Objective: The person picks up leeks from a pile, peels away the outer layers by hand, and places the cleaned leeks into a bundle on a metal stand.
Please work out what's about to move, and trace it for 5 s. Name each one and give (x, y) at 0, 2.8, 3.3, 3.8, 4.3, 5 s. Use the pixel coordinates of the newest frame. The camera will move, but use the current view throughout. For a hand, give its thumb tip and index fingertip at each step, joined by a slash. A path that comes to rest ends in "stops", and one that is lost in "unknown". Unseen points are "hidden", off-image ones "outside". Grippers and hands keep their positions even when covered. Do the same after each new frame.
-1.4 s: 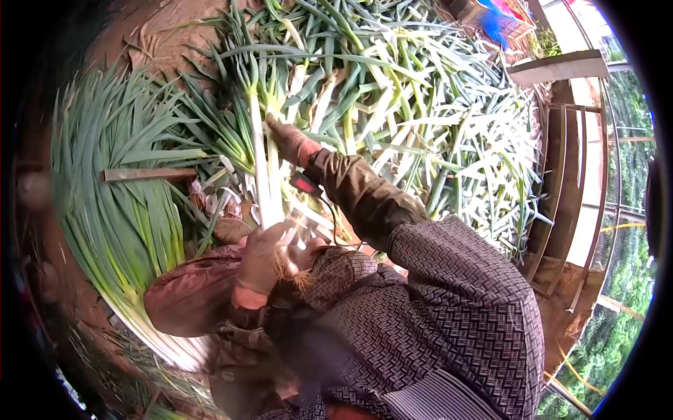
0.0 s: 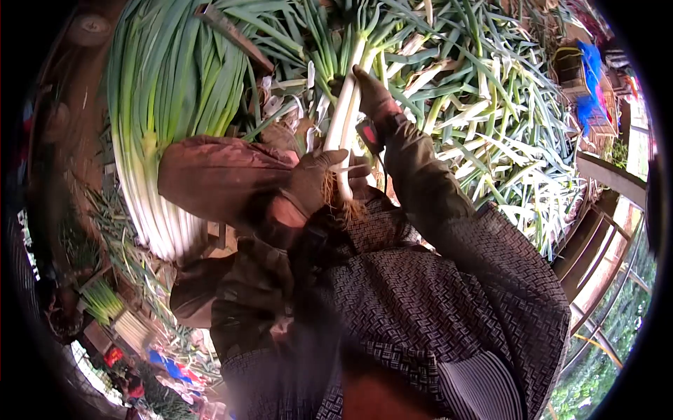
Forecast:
pair of long leeks: (350, 89) hidden (129, 183) (119, 160) (116, 181) (119, 148)

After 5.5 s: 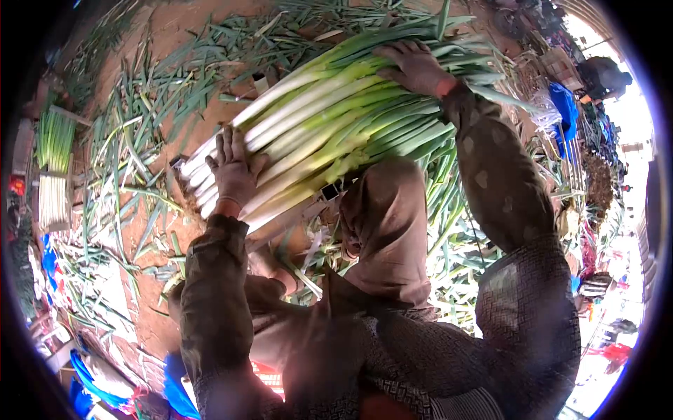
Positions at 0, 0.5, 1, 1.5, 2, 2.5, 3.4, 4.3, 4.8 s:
pair of long leeks: hidden (490, 218) (448, 229) (430, 220) (508, 236) (496, 261) (489, 245) (468, 235) (470, 235)
left hand: (264, 157)/(237, 129) (246, 154)/(233, 128) (245, 145)/(229, 129) (235, 147)/(222, 130) unknown
right hand: (384, 73)/(379, 47) (505, 152)/(506, 137) (417, 260)/(423, 265) (395, 267)/(404, 267) (491, 271)/(485, 265) (477, 262)/(470, 260) (474, 255)/(458, 258) (468, 231)/(463, 231) (465, 233)/(462, 233)

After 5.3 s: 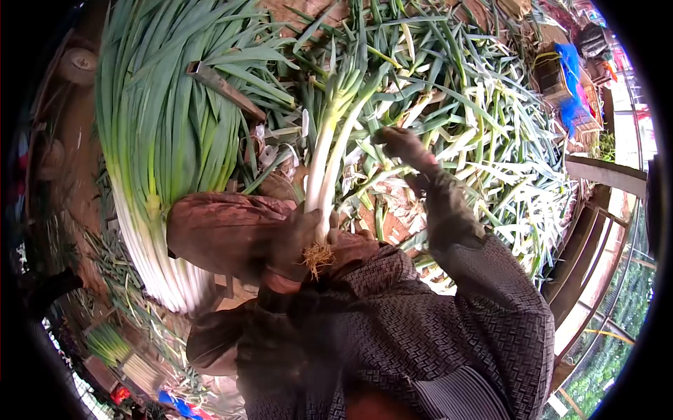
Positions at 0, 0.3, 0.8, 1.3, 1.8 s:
pair of long leeks: (336, 131) (337, 128) (364, 128) (325, 142) (318, 190)
left hand: (317, 210)/(327, 207) (323, 226)/(331, 217) (348, 251)/(342, 230) (329, 229)/(332, 217) (293, 280)/(303, 254)
right hand: (381, 135)/(379, 137) (341, 123)/(336, 121) (369, 114)/(357, 118) (380, 178)/(381, 181) (332, 162)/(315, 140)

